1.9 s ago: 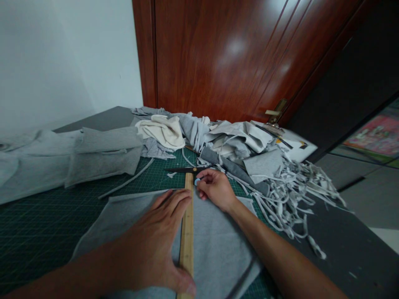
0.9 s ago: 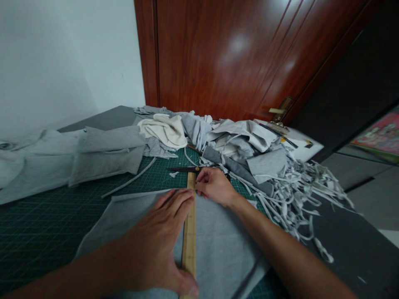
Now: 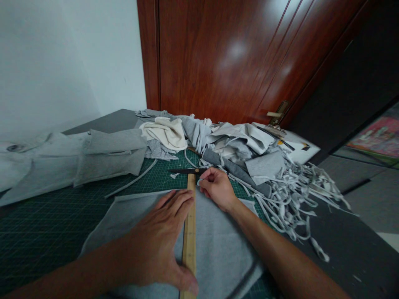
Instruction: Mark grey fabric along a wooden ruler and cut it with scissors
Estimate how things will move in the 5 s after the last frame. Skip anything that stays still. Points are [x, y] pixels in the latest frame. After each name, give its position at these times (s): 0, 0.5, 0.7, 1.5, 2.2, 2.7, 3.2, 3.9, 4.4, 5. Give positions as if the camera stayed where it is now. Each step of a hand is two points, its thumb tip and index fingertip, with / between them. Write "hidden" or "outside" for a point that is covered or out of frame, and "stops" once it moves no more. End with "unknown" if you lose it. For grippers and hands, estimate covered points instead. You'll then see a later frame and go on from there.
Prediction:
wooden ruler: [190, 233] [190, 234] [190, 235] [190, 242] stops
blue tailor's chalk: [199, 183] [197, 186] [198, 187] hidden hidden hidden [210, 231] [201, 249] [202, 250] [201, 247]
left hand: [197, 294]/[198, 201] [192, 293]/[199, 203] [190, 294]/[200, 203] [194, 297]/[197, 202] [193, 295]/[196, 202] [191, 296]/[196, 200] [193, 298]/[196, 202] outside/[200, 209] outside/[199, 214] outside/[199, 214]
right hand: [199, 183]/[201, 180] [198, 188]/[199, 185] [198, 188]/[199, 185] [200, 215]/[200, 213] outside outside [207, 238]/[212, 227] [204, 255]/[201, 244] [203, 257]/[203, 245] [199, 251]/[202, 244]

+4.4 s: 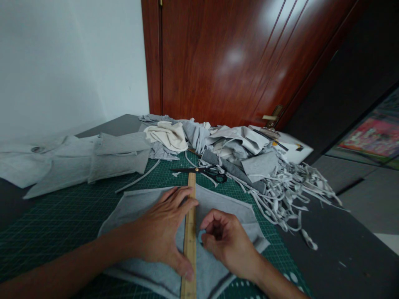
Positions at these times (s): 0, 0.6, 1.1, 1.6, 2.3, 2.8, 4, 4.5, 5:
wooden ruler: [190, 232] [191, 232] [190, 232] [190, 232] [190, 232] [190, 232] [190, 234] [190, 231] [190, 217]
blue tailor's chalk: [201, 237] [201, 234] [201, 234] [201, 234] [200, 201] [197, 202] hidden [211, 205] [224, 178]
left hand: [192, 284]/[199, 207] [191, 283]/[199, 208] [192, 284]/[199, 208] [194, 280]/[199, 208] [195, 277]/[199, 202] [194, 275]/[198, 201] [191, 275]/[198, 204] [192, 279]/[197, 203] [183, 268]/[198, 199]
right hand: [202, 242]/[202, 233] [199, 238]/[202, 231] [200, 239]/[202, 232] [202, 236]/[202, 229] [199, 202]/[201, 197] [199, 202]/[199, 199] outside [211, 210]/[208, 205] [224, 180]/[222, 177]

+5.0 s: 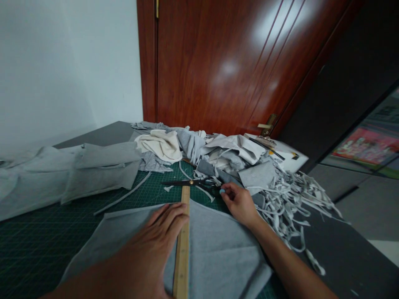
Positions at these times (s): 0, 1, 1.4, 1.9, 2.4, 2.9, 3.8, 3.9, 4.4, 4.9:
blue tailor's chalk: [222, 192] [224, 191] [224, 190] [224, 191] [224, 191] [224, 191] [209, 173] [208, 171] hidden hidden
left hand: outside/[193, 219] outside/[195, 223] outside/[195, 223] outside/[193, 221] outside/[194, 221] outside/[193, 223] outside/[193, 222] outside/[194, 222] outside/[194, 228] [187, 287]/[188, 234]
right hand: [221, 194]/[220, 191] [225, 191]/[223, 189] [225, 191]/[223, 189] [226, 192]/[222, 189] [226, 192]/[222, 189] [225, 192]/[222, 189] [208, 176]/[209, 170] [207, 171]/[208, 164] [207, 190]/[206, 182] [215, 187]/[205, 179]

